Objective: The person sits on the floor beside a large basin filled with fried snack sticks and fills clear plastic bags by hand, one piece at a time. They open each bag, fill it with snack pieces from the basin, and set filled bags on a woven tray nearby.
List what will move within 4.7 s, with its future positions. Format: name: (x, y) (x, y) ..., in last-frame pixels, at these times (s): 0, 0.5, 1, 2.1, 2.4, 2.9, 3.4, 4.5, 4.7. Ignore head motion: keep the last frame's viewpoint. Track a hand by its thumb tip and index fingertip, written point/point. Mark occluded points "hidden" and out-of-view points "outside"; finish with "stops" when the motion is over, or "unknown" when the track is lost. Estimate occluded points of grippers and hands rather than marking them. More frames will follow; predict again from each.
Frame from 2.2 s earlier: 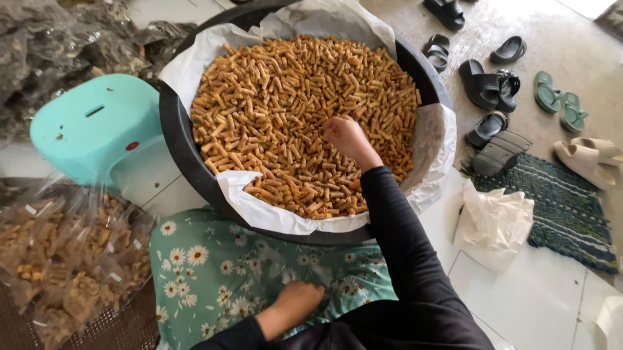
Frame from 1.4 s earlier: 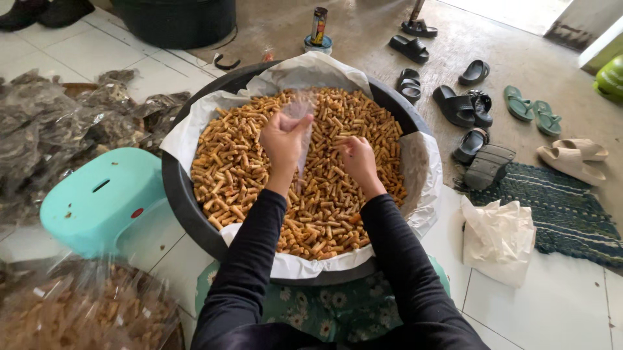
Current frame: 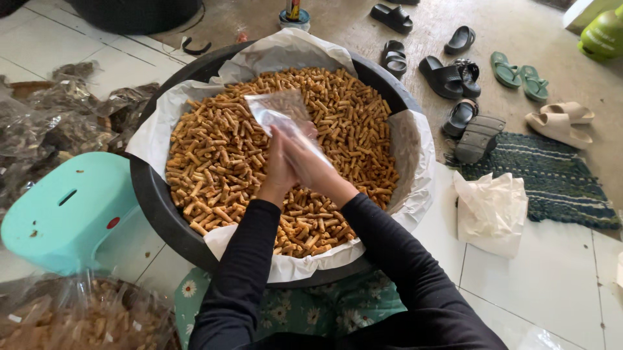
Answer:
clear plastic bag: (284, 122) (242, 134) (256, 127) (257, 123) (257, 120) (238, 118) stops
handful of fried snack sticks: hidden hidden hidden (321, 192) (296, 75) (240, 63) (256, 108) (237, 139) (239, 139)
handful of fried snack sticks: hidden hidden hidden hidden hidden hidden hidden (283, 112) (254, 86)
left hand: (268, 128)/(286, 117) (221, 115)/(211, 110) (213, 120)/(235, 129) (205, 134)/(242, 133) (204, 135)/(246, 129) (196, 138)/(238, 124) (193, 139)/(234, 119) (217, 133)/(226, 126) (219, 133)/(230, 123)
right hand: (282, 155)/(272, 127) (291, 173)/(275, 162) (326, 190)/(335, 181) (323, 197)/(316, 193) (291, 80)/(288, 71) (226, 68)/(233, 53) (275, 71)/(255, 85) (283, 117)/(281, 115) (251, 87)/(249, 77)

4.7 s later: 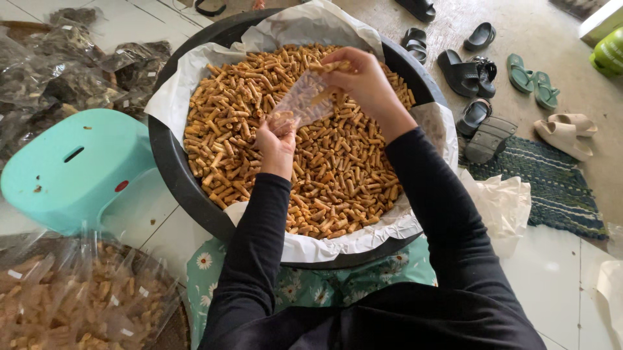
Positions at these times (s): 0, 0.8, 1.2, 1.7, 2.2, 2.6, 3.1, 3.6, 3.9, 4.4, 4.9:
clear plastic bag: (300, 103) (302, 109) (337, 123) (342, 126) (261, 168) outside outside outside hidden hidden hidden
left hand: (262, 114)/(274, 105) (280, 103)/(278, 98) (294, 107)/(312, 102) (297, 111)/(317, 105) (215, 166)/(223, 159) outside outside (307, 306)/(302, 300) (424, 314)/(416, 305) outside outside
right hand: (328, 76)/(327, 65) (350, 132)/(350, 127) (352, 132)/(355, 120) (345, 139)/(348, 128) (409, 116)/(426, 108) (385, 124)/(398, 118) (375, 136)/(387, 125) (593, 256)/(621, 261) outside outside outside

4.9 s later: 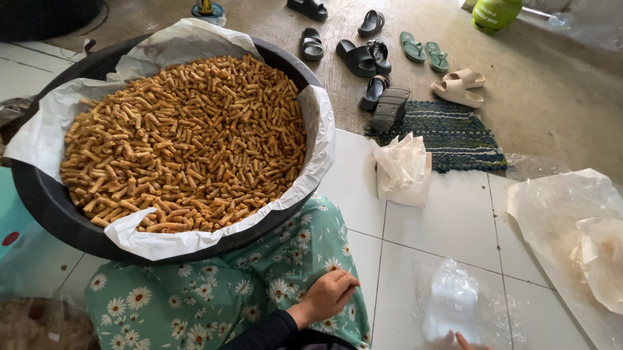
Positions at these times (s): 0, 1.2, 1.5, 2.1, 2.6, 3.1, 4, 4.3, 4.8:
stack of clear plastic bags: (452, 305) (450, 300) (454, 324) (296, 292) (285, 287) (282, 276) (269, 247) stops
clear plastic bag: hidden hidden hidden hidden hidden hidden (185, 87) (174, 90) (165, 88)
left hand: (351, 290)/(354, 286) (443, 323)/(445, 310) (451, 324)/(430, 299) (252, 325)/(228, 300) (323, 324)/(327, 300) (292, 315)/(297, 294) (132, 63)/(121, 48) (149, 69)/(147, 66) (162, 86)/(159, 82)
right hand: (445, 325)/(467, 331) (437, 327)/(468, 327) (462, 328)/(469, 327) (326, 292)/(326, 284) (324, 227)/(332, 204) (270, 207)/(268, 189) (197, 49)/(195, 40) (212, 81)/(214, 75) (180, 82)/(171, 76)

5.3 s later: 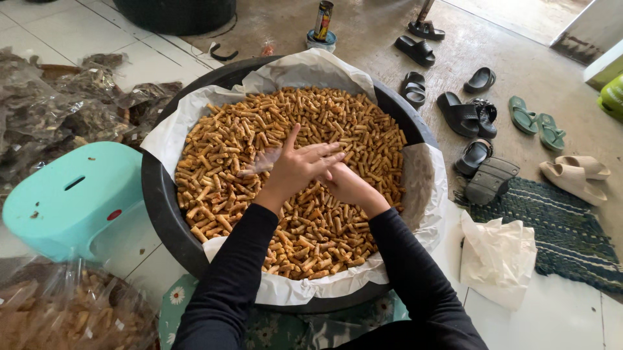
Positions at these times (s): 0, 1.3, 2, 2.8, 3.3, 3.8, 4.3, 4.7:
clear plastic bag: (265, 163) (265, 143) (273, 145) (276, 136) (271, 138) (258, 142) (257, 132) (262, 131)
handful of fried snack sticks: hidden hidden hidden (309, 212) (283, 105) (247, 138) (238, 147) (241, 151)
handful of fried snack sticks: hidden hidden hidden hidden hidden hidden (292, 233) (304, 105)
left hand: (328, 167)/(343, 154) (252, 120)/(228, 111) (237, 135)/(245, 138) (232, 140)/(249, 144) (230, 143)/(253, 142) (208, 134)/(240, 121) (209, 140)/(235, 137) (209, 143)/(241, 145)
right hand: (321, 180)/(313, 172) (291, 179)/(271, 166) (295, 213)/(302, 184) (317, 220)/(300, 215) (276, 121)/(273, 105) (276, 173)/(270, 152) (296, 249)/(283, 232) (288, 120)/(297, 114)

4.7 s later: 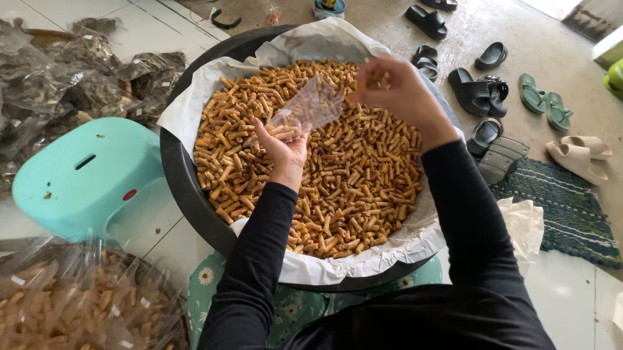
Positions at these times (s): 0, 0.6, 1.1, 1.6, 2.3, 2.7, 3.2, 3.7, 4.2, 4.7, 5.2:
stack of clear plastic bags: (364, 311) (364, 311) (364, 311) (364, 311) (364, 311) (364, 311) (364, 311) (384, 325) (392, 330) (403, 339) (403, 339)
clear plastic bag: (306, 110) (297, 129) (311, 133) (329, 160) outside outside outside outside outside outside hidden
clear plastic bag: hidden hidden hidden hidden hidden hidden hidden hidden hidden (357, 169) (267, 136)
clear plastic bag: hidden hidden hidden hidden hidden hidden hidden hidden hidden (303, 152) (236, 144)
left hand: (250, 122)/(284, 124) (257, 116)/(274, 106) (258, 126)/(272, 128) (275, 162)/(284, 174) outside outside outside/(404, 327) outside outside/(373, 346) (327, 187)/(324, 180) (256, 128)/(262, 116)
right hand: (352, 99)/(360, 92) (361, 123)/(364, 118) (346, 199)/(340, 194) (409, 139)/(406, 140) (343, 169)/(344, 167) (347, 171)/(346, 167) (358, 169)/(355, 165) (353, 178)/(352, 174) (356, 177)/(356, 173) (374, 162)/(374, 155) (371, 150)/(371, 143)

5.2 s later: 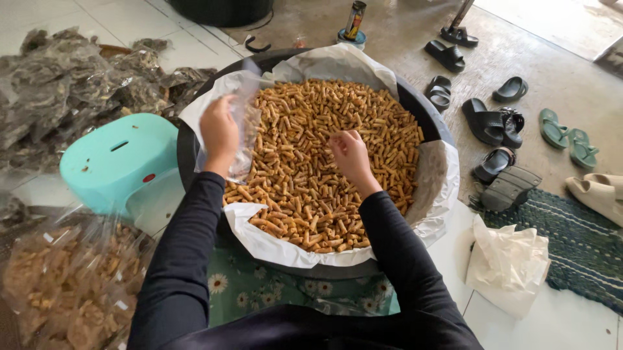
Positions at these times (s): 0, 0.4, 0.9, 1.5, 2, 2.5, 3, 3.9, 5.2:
clear plastic bag: (237, 117) (359, 152) (307, 111) (308, 109) (305, 103) (280, 99) (301, 134) (292, 119) (304, 127)
handful of fried snack sticks: hidden hidden hidden hidden hidden hidden hidden (320, 201) (318, 95)
left hand: (227, 108)/(234, 99) (350, 151)/(349, 132) (317, 118)/(299, 125) (322, 150)/(303, 115) (309, 128)/(308, 120) (256, 109)/(282, 98) (280, 111)/(281, 93) (246, 112)/(262, 120) (263, 130)/(284, 131)
right hand: (332, 141)/(334, 135) (394, 119)/(391, 118) (342, 119)/(341, 107) (324, 128)/(320, 117) (309, 150)/(310, 134) (311, 154)/(287, 131) (298, 153)/(288, 126) (311, 214)/(320, 190) (312, 103)/(303, 93)

